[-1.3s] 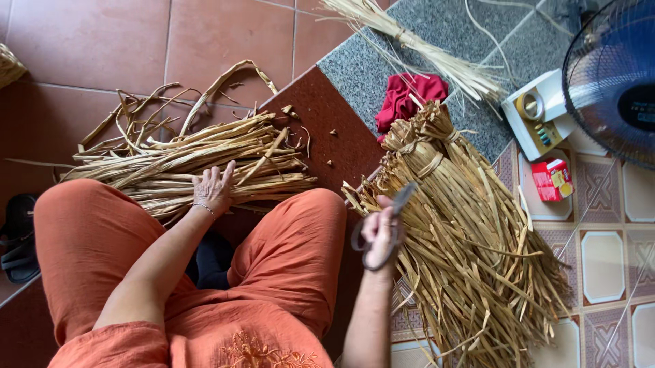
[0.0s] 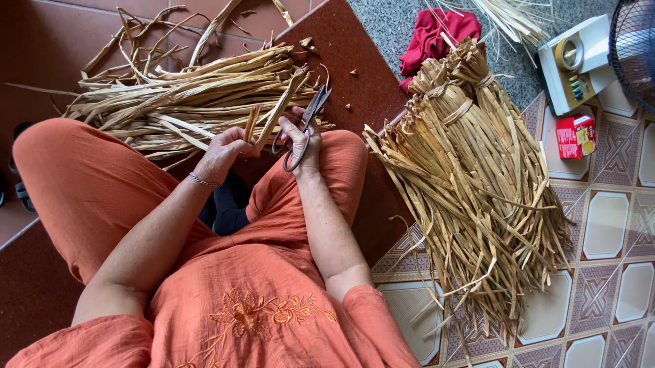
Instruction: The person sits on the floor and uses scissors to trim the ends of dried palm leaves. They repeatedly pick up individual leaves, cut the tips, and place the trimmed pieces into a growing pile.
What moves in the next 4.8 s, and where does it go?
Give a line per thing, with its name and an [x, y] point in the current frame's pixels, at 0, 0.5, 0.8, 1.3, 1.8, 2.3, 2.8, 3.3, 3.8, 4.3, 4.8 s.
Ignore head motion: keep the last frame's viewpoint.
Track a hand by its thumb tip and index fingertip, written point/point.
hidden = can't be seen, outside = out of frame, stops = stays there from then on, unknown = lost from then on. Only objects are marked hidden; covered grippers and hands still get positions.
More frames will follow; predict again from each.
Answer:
black metal scissors: [304, 125] [297, 133] [293, 134] [293, 134] [296, 134] [303, 133] [307, 134] [310, 135] [304, 135] [293, 133] [281, 137]
small bunch of dried palm leaves: [249, 135] [261, 115] [270, 117] [247, 113] [241, 114] [257, 123] [263, 126] [269, 134] [266, 132] [247, 116] [242, 114]
left hand: [254, 141]/[255, 139] [265, 108]/[261, 91] [278, 117]/[279, 102] [263, 117]/[261, 115] [261, 118]/[258, 117] [270, 123]/[270, 105] [276, 132]/[278, 129] [278, 131]/[282, 132] [281, 138]/[273, 128] [266, 112]/[268, 117] [262, 107]/[263, 112]
right hand: [282, 112]/[293, 101] [274, 133]/[283, 119] [269, 133]/[278, 119] [293, 126]/[282, 113] [294, 125]/[284, 122] [286, 128]/[288, 125] [287, 128]/[291, 130] [292, 129]/[292, 131] [285, 129]/[287, 130] [280, 122]/[274, 116] [275, 133]/[271, 127]

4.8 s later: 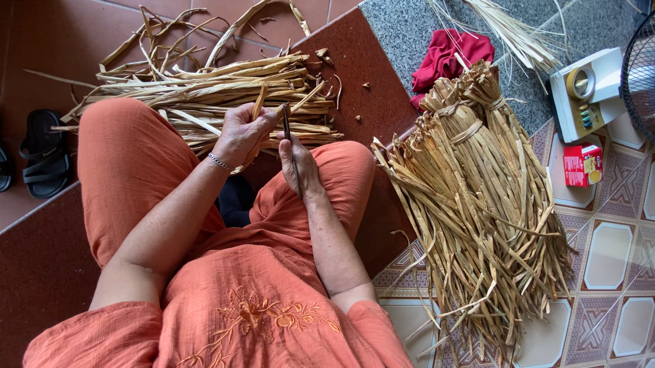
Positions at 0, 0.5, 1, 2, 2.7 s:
black metal scissors: [290, 143] [289, 141] [306, 139] [343, 146] [461, 252]
small bunch of dried palm leaves: [254, 118] [256, 118] [267, 130] [261, 133] [337, 167]
left hand: [274, 112]/[274, 117] [275, 119]/[274, 124] [283, 124]/[291, 117] [297, 159]/[295, 130] [237, 92]/[251, 94]
right hand: [285, 139]/[280, 133] [287, 138]/[279, 139] [289, 129]/[291, 126] [328, 136]/[325, 136] [473, 236]/[457, 233]

